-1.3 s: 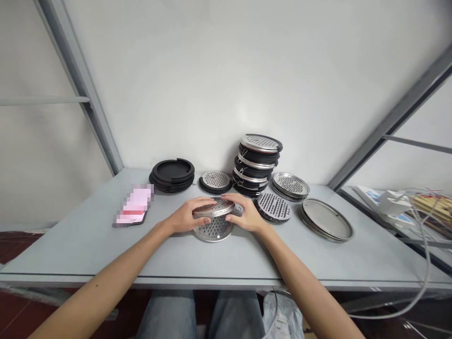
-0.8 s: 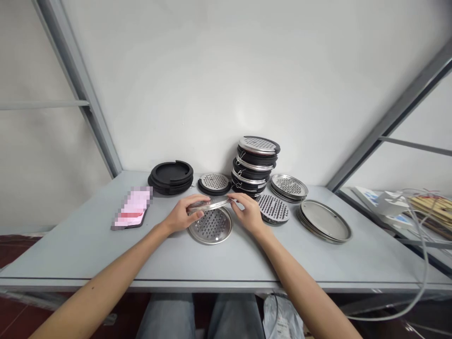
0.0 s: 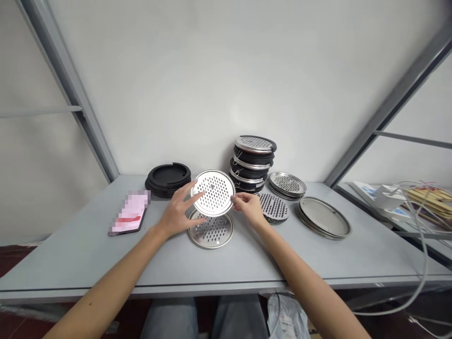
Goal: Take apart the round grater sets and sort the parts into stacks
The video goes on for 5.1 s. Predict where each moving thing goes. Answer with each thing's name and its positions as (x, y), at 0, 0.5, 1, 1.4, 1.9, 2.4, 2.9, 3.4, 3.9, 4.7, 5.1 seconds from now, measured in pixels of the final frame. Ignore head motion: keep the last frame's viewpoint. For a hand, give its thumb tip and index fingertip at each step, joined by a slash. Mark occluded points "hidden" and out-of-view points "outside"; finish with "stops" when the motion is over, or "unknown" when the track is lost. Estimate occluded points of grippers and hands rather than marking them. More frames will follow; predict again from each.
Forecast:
perforated steel lid: (213, 193) (210, 197) (208, 196) (211, 195) (265, 221) (297, 182) (287, 179) stops
left hand: (205, 217)/(206, 193) (200, 206)/(204, 205) (200, 207)/(205, 206) (187, 195)/(190, 183) (195, 201)/(199, 190) (196, 202)/(200, 199) (196, 201)/(200, 201) (200, 207)/(203, 202) (203, 247)/(210, 206) (208, 252)/(217, 209) (210, 252)/(216, 210)
right hand: (231, 196)/(231, 198) (228, 196)/(229, 206) (222, 209)/(216, 202) (229, 215)/(219, 214) (289, 252)/(278, 243) (301, 195)/(296, 194) (288, 188)/(285, 187) (283, 190)/(278, 185) (235, 208)/(228, 205) (227, 207)/(224, 208) (226, 210)/(224, 213)

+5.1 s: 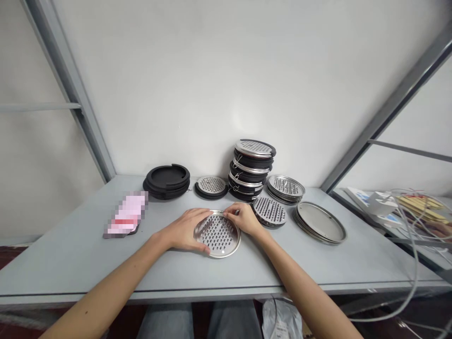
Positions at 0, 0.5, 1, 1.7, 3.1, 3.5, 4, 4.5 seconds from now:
spiked steel grater disc: (218, 234) (218, 232) (218, 233) (216, 232) (217, 229) (234, 203) (245, 198) (283, 199)
plain steel base tray: (218, 235) (217, 234) (218, 235) (216, 234) (216, 236) (213, 227) stops
left hand: (208, 256)/(215, 213) (211, 254)/(215, 213) (211, 254)/(215, 214) (209, 252)/(214, 214) (207, 253)/(208, 201) (207, 246)/(205, 199) (205, 245)/(208, 206) (204, 245)/(210, 210)
right hand: (225, 213)/(223, 216) (226, 215)/(225, 218) (227, 216)/(226, 218) (230, 210)/(229, 212) (230, 213)/(227, 217) (246, 192)/(245, 194) (261, 189)/(262, 185) (299, 198)/(301, 195)

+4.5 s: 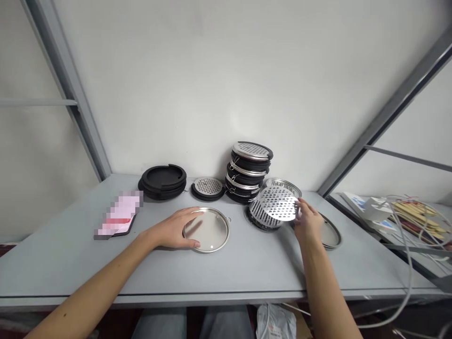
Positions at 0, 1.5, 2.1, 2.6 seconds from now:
spiked steel grater disc: (278, 202) (264, 211) stops
plain steel base tray: (206, 230) (206, 225) (202, 217) (287, 210)
left hand: (197, 248)/(205, 211) (197, 246)/(203, 209) (194, 218)/(198, 202) (192, 210)/(196, 191)
right hand: (295, 202)/(297, 199) (219, 205)/(215, 203) (205, 228)/(199, 221) (283, 228)/(274, 220)

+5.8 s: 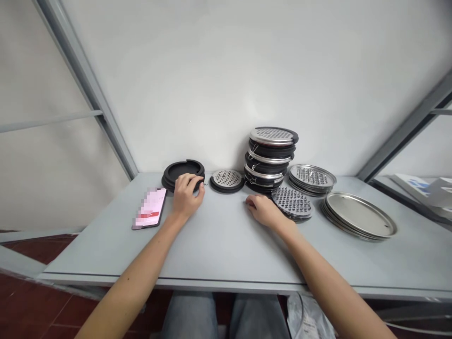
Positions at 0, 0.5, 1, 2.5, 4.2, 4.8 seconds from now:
black round holder: (227, 185) (227, 185) (225, 180) (227, 198) (233, 183) (176, 167)
perforated steel lid: (227, 178) (227, 178) (227, 175) (224, 195) (218, 208) (218, 208)
steel base tray with grater disc: hidden hidden hidden (224, 200) (218, 213) (218, 213)
left hand: (201, 183)/(203, 179) (192, 182)/(192, 176) (210, 192)/(214, 189) (221, 206)/(211, 200) (204, 200)/(215, 191) (159, 179)/(168, 174)
right hand: (252, 206)/(247, 204) (235, 198)/(230, 185) (227, 187)/(224, 180) (246, 197)/(244, 184) unknown

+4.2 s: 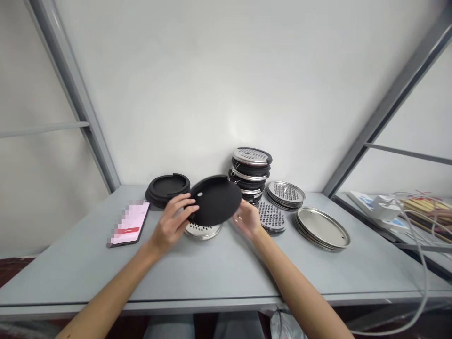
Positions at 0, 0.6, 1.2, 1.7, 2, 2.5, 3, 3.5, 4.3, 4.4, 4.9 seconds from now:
black round holder: (214, 200) (162, 182) (167, 184) stops
perforated steel lid: (203, 230) (203, 230) (203, 230) (203, 230) (203, 230) (203, 230) (207, 221) (207, 219) (206, 217) stops
steel base tray with grater disc: (203, 234) (203, 234) (203, 234) (203, 234) (203, 234) (203, 234) (207, 225) (207, 225) stops
left hand: (187, 215)/(198, 207) (143, 193)/(153, 188) (154, 195)/(160, 187) (160, 193)/(162, 188) (160, 194)/(162, 187) (175, 203)/(179, 194) (206, 242)/(205, 207) (207, 237)/(207, 206) (203, 233)/(197, 201) (202, 230)/(195, 200) (203, 233)/(191, 196)

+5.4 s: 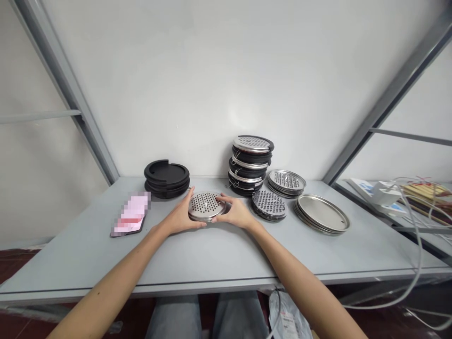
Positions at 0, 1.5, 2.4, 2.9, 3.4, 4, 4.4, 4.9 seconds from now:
perforated steel lid: (206, 205) (232, 200) (269, 185) (286, 178) stops
steel base tray with grater disc: (206, 213) (210, 214) (210, 214) (210, 214) (208, 213) (212, 223) (209, 211) (212, 216)
left hand: (205, 225)/(193, 186) (193, 209)/(196, 185) (195, 202)/(196, 204) (205, 229)/(204, 198) (203, 233)/(203, 198) (200, 245)/(206, 200) (198, 214)/(201, 197) (205, 228)/(205, 200)
right hand: (213, 222)/(215, 197) (248, 202)/(242, 195) unknown

